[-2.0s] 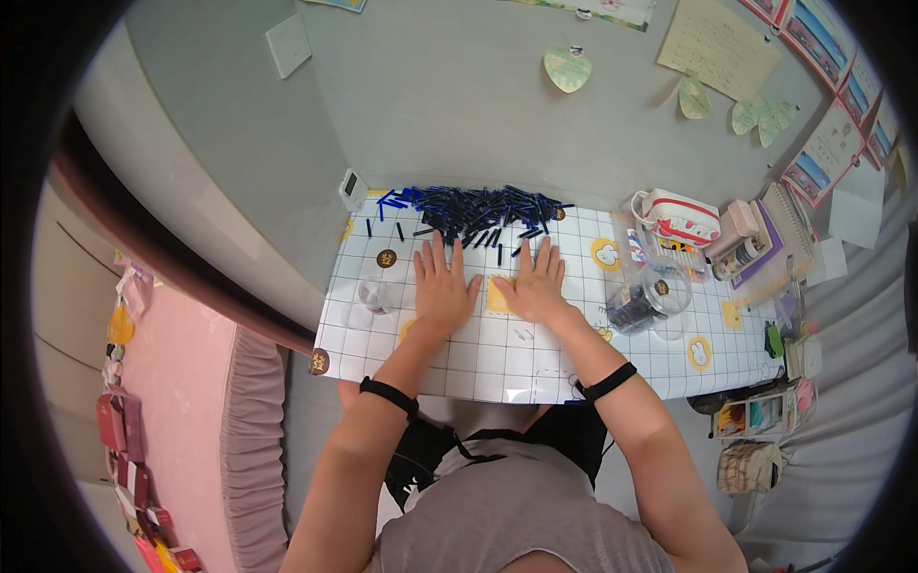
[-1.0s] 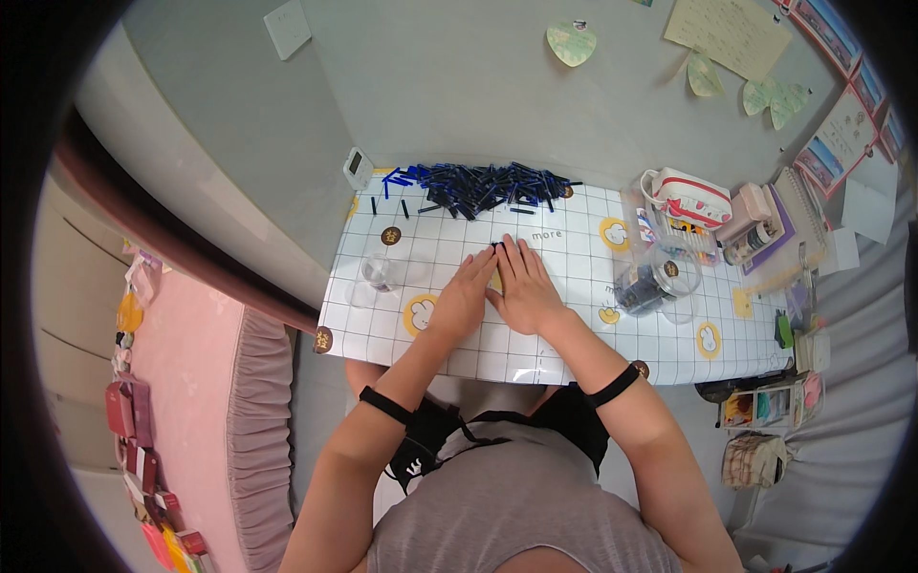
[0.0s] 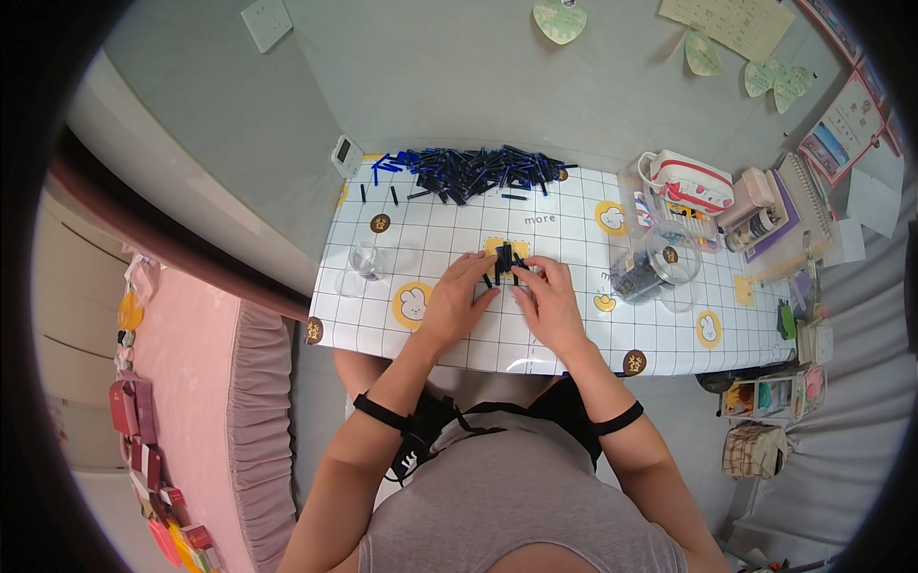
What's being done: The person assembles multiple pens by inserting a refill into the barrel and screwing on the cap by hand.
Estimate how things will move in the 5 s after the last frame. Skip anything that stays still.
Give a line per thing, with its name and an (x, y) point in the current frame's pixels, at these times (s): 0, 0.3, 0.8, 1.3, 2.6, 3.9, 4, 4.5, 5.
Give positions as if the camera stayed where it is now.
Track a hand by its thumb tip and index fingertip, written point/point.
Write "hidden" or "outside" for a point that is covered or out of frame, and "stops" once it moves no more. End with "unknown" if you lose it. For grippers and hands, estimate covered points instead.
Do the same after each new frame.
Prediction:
bunch of dark blue ink cartridges: (499, 265) (498, 268) (498, 273) (488, 278) (484, 274) (467, 277) (476, 278) (493, 286) (499, 284)
left hand: (495, 295)/(491, 257) (489, 289)/(476, 252) (477, 292)/(492, 268) (482, 288)/(482, 268) (481, 282)/(482, 268) (467, 284)/(458, 274) (478, 286)/(467, 275) (488, 290)/(481, 283) (496, 291)/(485, 286)
right hand: (520, 292)/(517, 271) (521, 291)/(520, 268) (512, 299)/(504, 278) (511, 302)/(506, 285) (531, 293)/(523, 285) (522, 290)/(510, 283) (517, 284)/(504, 277) (499, 292)/(509, 284) (504, 297)/(511, 286)

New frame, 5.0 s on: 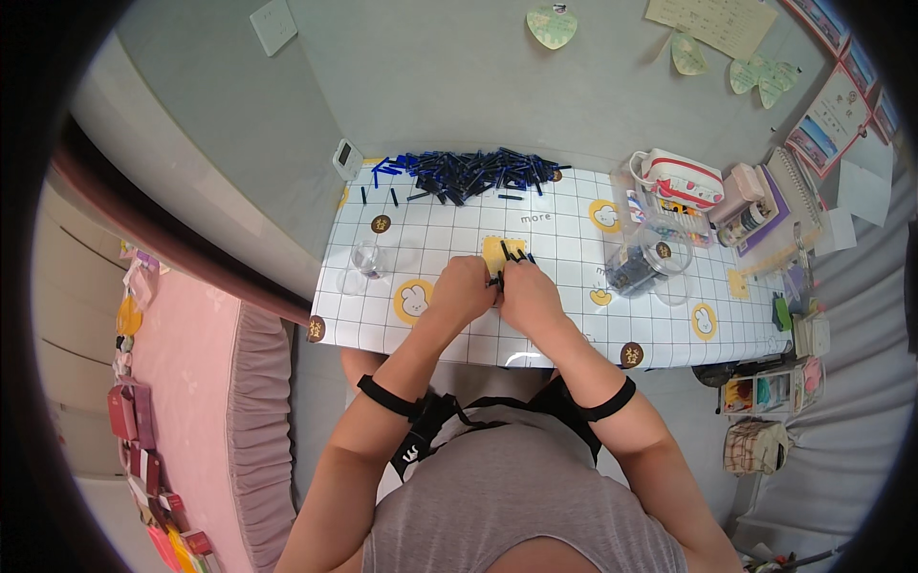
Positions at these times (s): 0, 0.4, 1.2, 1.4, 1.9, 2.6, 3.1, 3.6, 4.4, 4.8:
bunch of dark blue ink cartridges: (496, 282) (499, 282) (499, 285) (501, 282) (500, 290) (501, 290) (504, 291) (508, 303) (685, 244) (666, 250)
left hand: (494, 290)/(482, 284) (494, 287)/(485, 284) (490, 301)/(486, 290) (491, 298)/(490, 285) (498, 297)/(497, 285) (498, 297)/(497, 283) (497, 298)/(497, 285) (503, 309)/(504, 297) (678, 252)/(689, 240) (658, 258)/(664, 247)
right hand: (501, 295)/(507, 284) (510, 302)/(515, 284) (520, 283)/(517, 277) (517, 283)/(513, 276) (508, 296)/(506, 282) (506, 298)/(504, 278) (506, 297)/(506, 280) (512, 305)/(513, 292) (682, 252)/(689, 235) (674, 254)/(679, 242)

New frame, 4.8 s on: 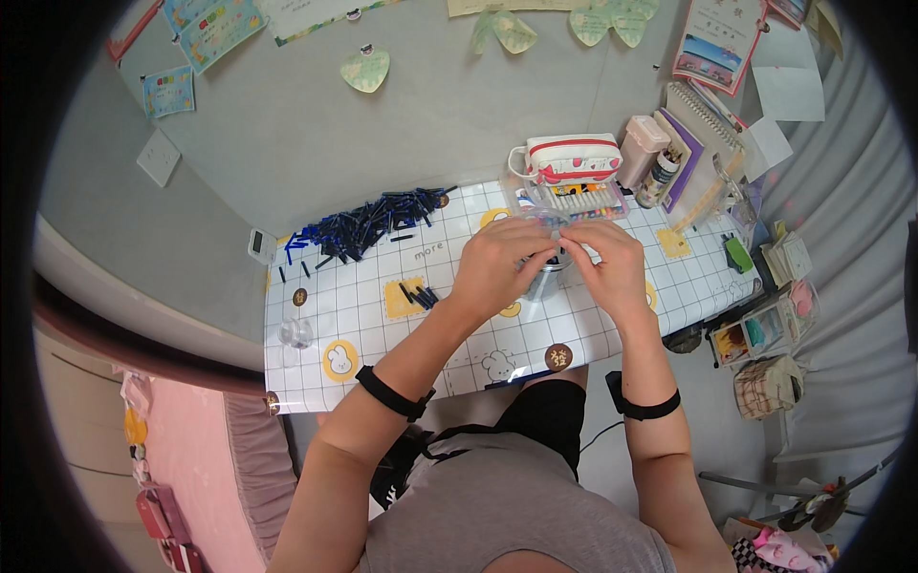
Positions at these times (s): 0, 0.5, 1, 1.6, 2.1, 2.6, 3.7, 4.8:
left hand: (549, 254)/(552, 241) (398, 275)/(401, 257) (421, 319)/(418, 288) (411, 320)/(399, 301) (416, 324)/(411, 315) (411, 318)/(402, 312) (440, 321)/(421, 302) (421, 312)/(414, 309)
right hand: (566, 244)/(569, 230) (489, 288)/(489, 277) (438, 309)/(441, 288) (443, 309)/(439, 300) (441, 309)/(440, 301) (439, 309)/(440, 303) (445, 293)/(439, 281) (430, 317)/(437, 302)

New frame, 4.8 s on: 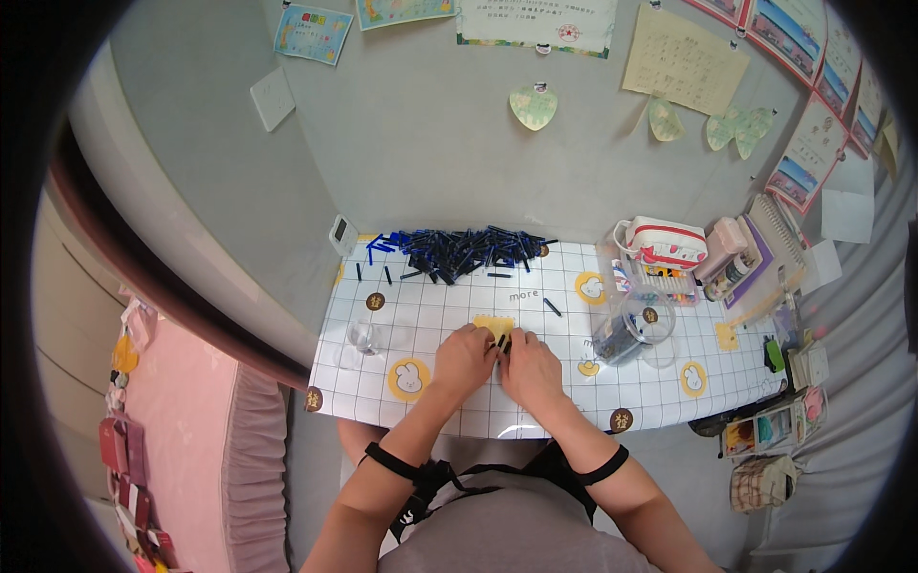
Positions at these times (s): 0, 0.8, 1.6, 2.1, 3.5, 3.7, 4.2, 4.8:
bunch of dark blue ink cartridges: (503, 342) (511, 355) (495, 357) (494, 358) (605, 352) (659, 329) (654, 320) hidden
left hand: (493, 350)/(487, 345) (487, 361)/(481, 350) (489, 366)/(488, 355) (491, 368)/(489, 352) (593, 357)/(599, 344) (649, 335)/(662, 313) (637, 326)/(648, 316) (560, 320)/(564, 299)
right hand: (502, 357)/(513, 345) (535, 362)/(536, 351) (500, 366)/(505, 354) (500, 366)/(502, 353) (603, 355)/(616, 345) (657, 337)/(669, 320) (661, 324)/(666, 308) (613, 348)/(618, 332)

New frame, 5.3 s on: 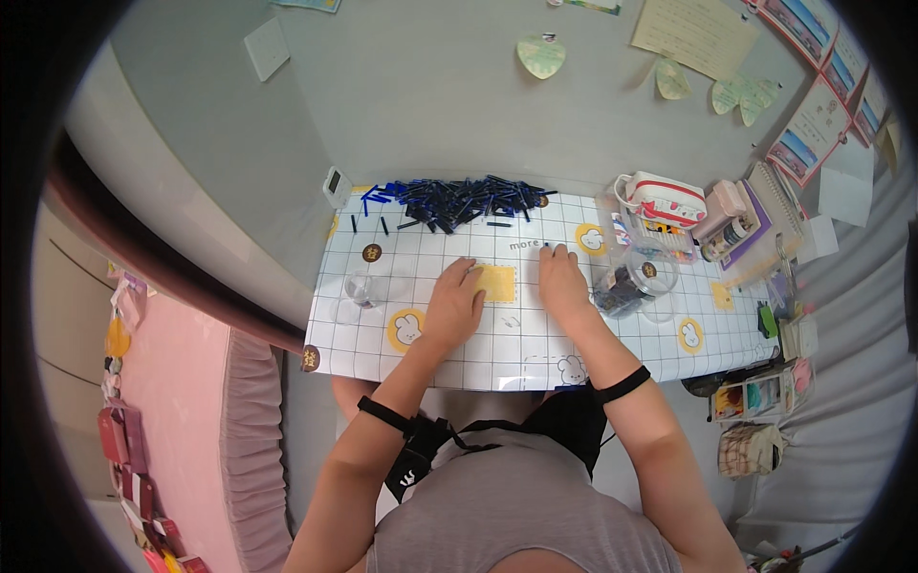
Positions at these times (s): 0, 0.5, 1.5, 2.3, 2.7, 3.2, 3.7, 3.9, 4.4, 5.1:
bunch of dark blue ink cartridges: hidden (502, 222) (510, 255) (517, 300) (507, 305) (508, 306) (508, 306) (507, 306) (504, 303) (495, 305)
left hand: (481, 295)/(479, 269) (485, 259)/(488, 224) (492, 265)/(506, 234) (493, 317)/(498, 308) (491, 329)/(490, 329) (487, 320)/(491, 308) (481, 316)/(481, 305) (476, 317)/(478, 302) (471, 323)/(471, 305) (476, 320)/(478, 311)
right hand: (545, 270)/(547, 258) (499, 245)/(516, 210) (499, 296)/(507, 259) (531, 328)/(529, 308) (519, 318)/(517, 309) (527, 311)/(526, 297) (551, 312)/(541, 304) (546, 298)/(546, 290) (547, 298)/(548, 286) (517, 311)/(508, 299)

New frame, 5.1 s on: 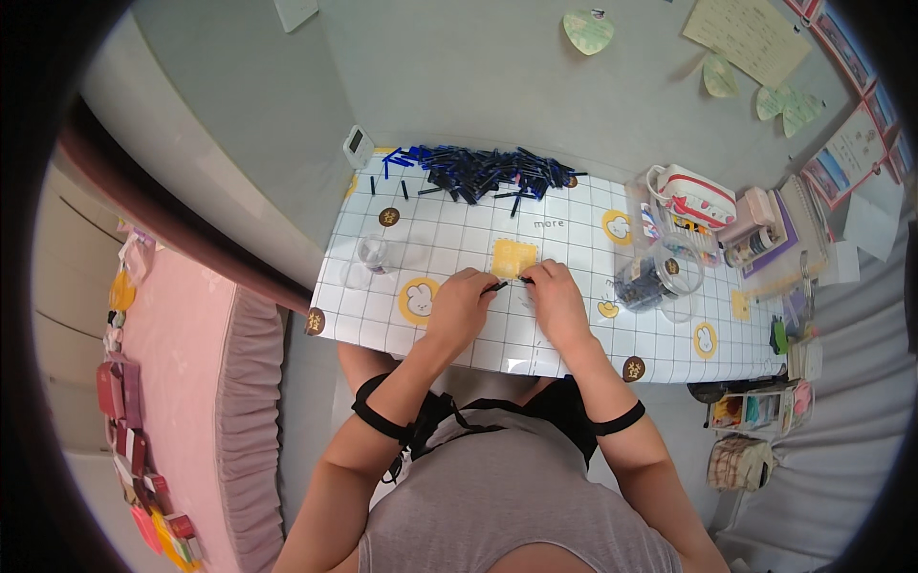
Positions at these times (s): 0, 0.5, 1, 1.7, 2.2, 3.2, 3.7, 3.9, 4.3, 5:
bunch of dark blue ink cartridges: (512, 282) (521, 293) (517, 303) (513, 301) (514, 302) (516, 305) (522, 307) (542, 308) (683, 280) (675, 273)
left hand: (491, 296)/(494, 286) (506, 301)/(509, 287) (507, 314)/(510, 301) (507, 308)/(511, 291) (505, 308)/(510, 293) (508, 311)/(512, 297) (513, 313)/(517, 300) (534, 312)/(541, 300) (677, 284)/(691, 268) (667, 278)/(668, 268)
right hand: (534, 290)/(527, 277) (533, 300)/(532, 288) (519, 309)/(521, 296) (519, 309)/(518, 289) (516, 311)/(517, 293) (515, 312)/(519, 295) (521, 312)/(526, 301) (544, 312)/(551, 302) (678, 290)/(689, 274) (685, 277)/(688, 262)

